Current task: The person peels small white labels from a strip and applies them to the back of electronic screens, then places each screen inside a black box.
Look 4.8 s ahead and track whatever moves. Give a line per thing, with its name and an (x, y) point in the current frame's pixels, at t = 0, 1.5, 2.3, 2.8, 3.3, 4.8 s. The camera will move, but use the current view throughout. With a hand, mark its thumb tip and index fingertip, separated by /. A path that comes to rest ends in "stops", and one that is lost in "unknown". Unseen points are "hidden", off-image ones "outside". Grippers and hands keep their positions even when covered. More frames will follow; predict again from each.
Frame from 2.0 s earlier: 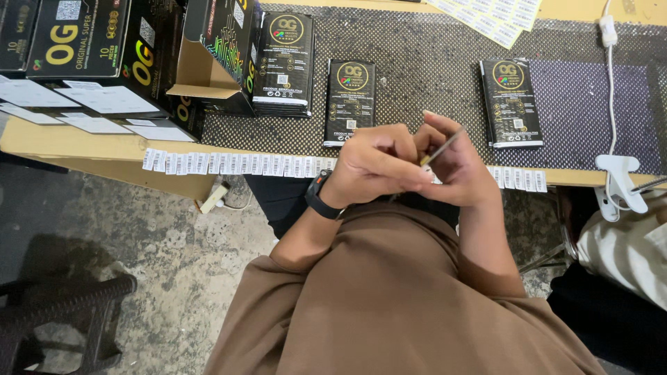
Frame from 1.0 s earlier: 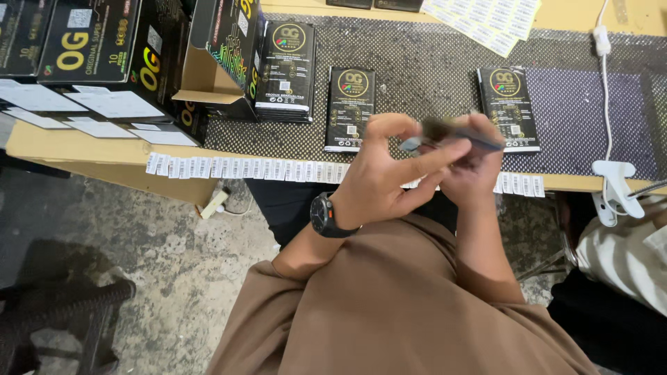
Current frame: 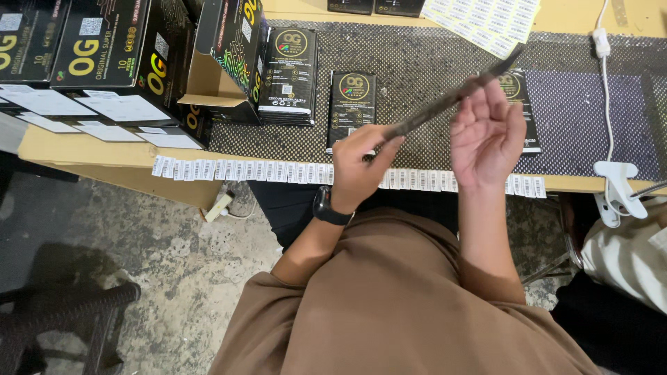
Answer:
phone screen with printed protective film: (446, 101) (444, 85) (440, 106) (442, 129) (435, 128) (434, 128)
left hand: (400, 138)/(405, 133) (418, 144)/(411, 114) (395, 159)/(399, 125) (382, 158)/(388, 121) (372, 149)/(365, 110) (373, 147)/(366, 109)
right hand: (520, 105)/(490, 75) (422, 155)/(423, 157) (510, 176)/(504, 174) (503, 181)/(502, 178) (486, 189)/(484, 184) (486, 192)/(485, 188)

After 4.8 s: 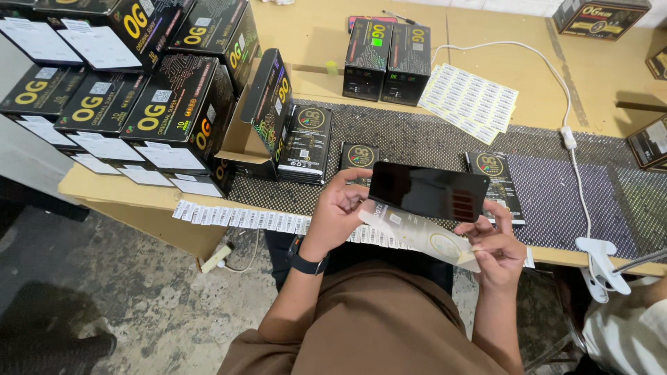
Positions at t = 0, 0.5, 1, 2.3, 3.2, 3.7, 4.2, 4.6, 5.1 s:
phone screen with printed protective film: (428, 192) (430, 191) (429, 184) (421, 210) (424, 220) (426, 231) (423, 232) (412, 200) (419, 160)
left hand: (375, 203)/(370, 172) (377, 201)/(374, 168) (375, 195)/(373, 163) (373, 197)/(378, 185) (376, 204)/(378, 206) (381, 214)/(379, 215) (382, 212)/(381, 216) (368, 194)/(364, 196) (400, 208)/(389, 195)
right hand: (477, 253)/(475, 249) (483, 227)/(484, 227) (489, 211)/(499, 197) (474, 228)/(478, 225) (483, 214)/(486, 213) (491, 205)/(493, 208) (499, 226)/(502, 231) (505, 223)/(506, 227) (399, 250)/(396, 200)

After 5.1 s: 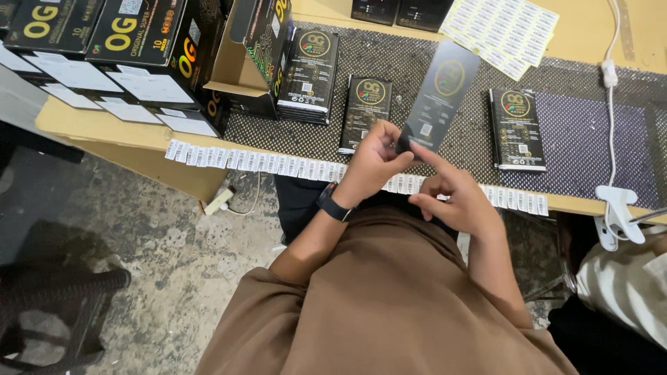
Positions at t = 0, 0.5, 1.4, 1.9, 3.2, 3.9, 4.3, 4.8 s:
phone screen with printed protective film: (440, 99) (455, 115) (461, 106) (473, 114) (436, 99) (443, 100) (440, 100) (455, 119)
left hand: (413, 154)/(402, 140) (422, 170)/(409, 154) (427, 169)/(412, 156) (431, 174)/(420, 157) (418, 153)/(423, 124) (423, 158)/(426, 127) (418, 159)/(424, 136) (427, 172)/(434, 145)
right hand: (411, 200)/(412, 146) (499, 124)/(507, 75) (438, 163)/(442, 147) (461, 152)/(456, 146) (414, 168)/(465, 117) (437, 167)/(447, 132) (447, 161)/(433, 146) (475, 156)/(459, 115)

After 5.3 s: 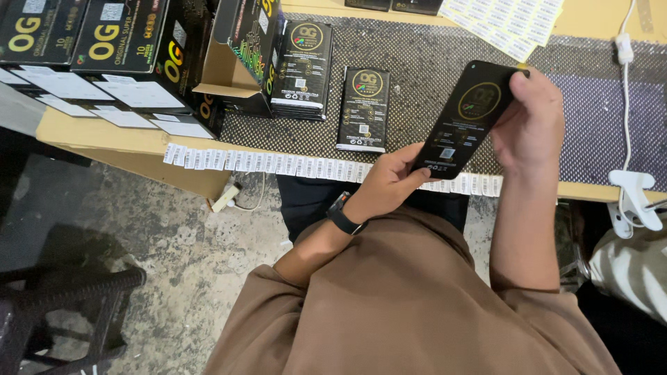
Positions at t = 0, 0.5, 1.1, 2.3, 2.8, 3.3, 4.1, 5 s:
phone screen with printed protective film: (467, 120) (458, 107) (434, 100) (417, 120) (424, 124) (437, 128) (443, 134) (468, 99)
small white barcode label: (553, 193) (553, 193) (553, 193) (553, 193) (572, 195) (541, 183) (449, 129) hidden
left hand: (432, 171)/(446, 144) (423, 160)/(434, 131) (419, 148)/(405, 99) (410, 187)/(434, 135) (410, 191)/(439, 141) (421, 185)/(446, 146) (419, 189)/(446, 145) (431, 161)/(447, 117)
right hand: (512, 78)/(497, 83) (527, 96)/(496, 101) (425, 153)/(430, 132) (568, 218)/(567, 209) (574, 223)/(565, 204) (551, 211)/(540, 198) (438, 124)/(471, 128) (476, 86)/(499, 48)

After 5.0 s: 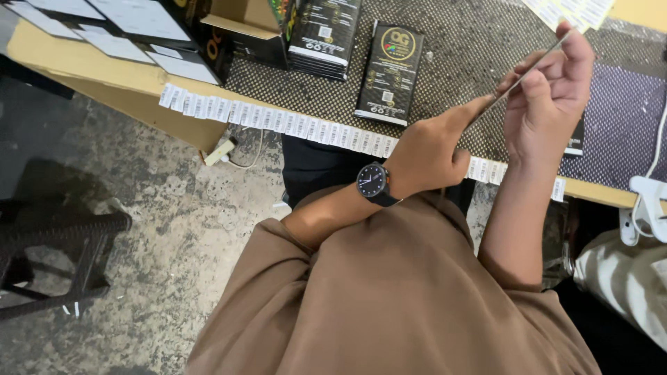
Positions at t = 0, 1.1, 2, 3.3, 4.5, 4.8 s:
phone screen with printed protective film: (516, 81) (511, 88) (513, 87) (573, 134) (621, 109) (611, 112)
black OG pouch: (389, 73) (389, 73) (389, 73) (398, 81) (447, 112) (455, 112)
left hand: (459, 146)/(490, 99) (453, 152)/(482, 106) (481, 139)/(492, 88) (406, 120)/(413, 100) (446, 137)/(487, 82) (451, 137)/(499, 83)
right hand: (529, 68)/(564, 26) (519, 80)/(564, 42) (558, 163)/(520, 112) (542, 157)/(562, 138) (580, 132)/(608, 111) (570, 137)/(596, 113)

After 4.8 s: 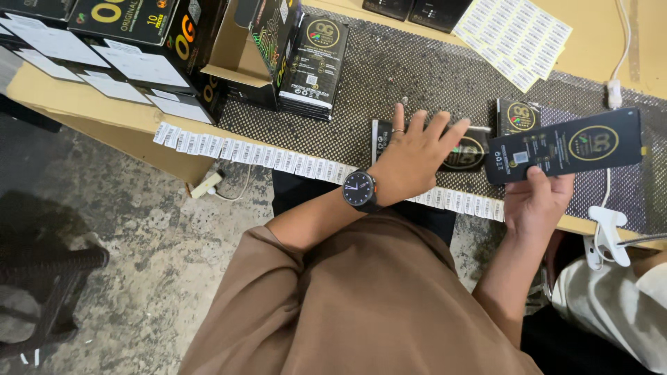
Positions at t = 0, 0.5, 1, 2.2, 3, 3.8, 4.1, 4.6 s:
phone screen with printed protective film: (564, 147) (569, 147) (537, 154) hidden hidden hidden hidden hidden
black OG pouch: (430, 147) (436, 145) (454, 154) (458, 160) (549, 141) (529, 146) stops
black OG pouch: (316, 60) (316, 60) (316, 60) (316, 60) (316, 60) (316, 60) (316, 60) (319, 75)
left hand: (428, 169)/(466, 122) (436, 142)/(484, 114) (458, 180)/(502, 114) (467, 166)/(508, 127) (496, 210)/(513, 146) (458, 214)/(470, 162) (373, 152)/(362, 106) (344, 141)/(328, 102)
right hand: (532, 168)/(552, 148) (530, 161)/(558, 142) (519, 182)/(520, 162) (488, 187)/(512, 158) (514, 181)/(558, 157) (490, 178)/(538, 153) (497, 174)/(537, 149) (509, 180)/(545, 160)

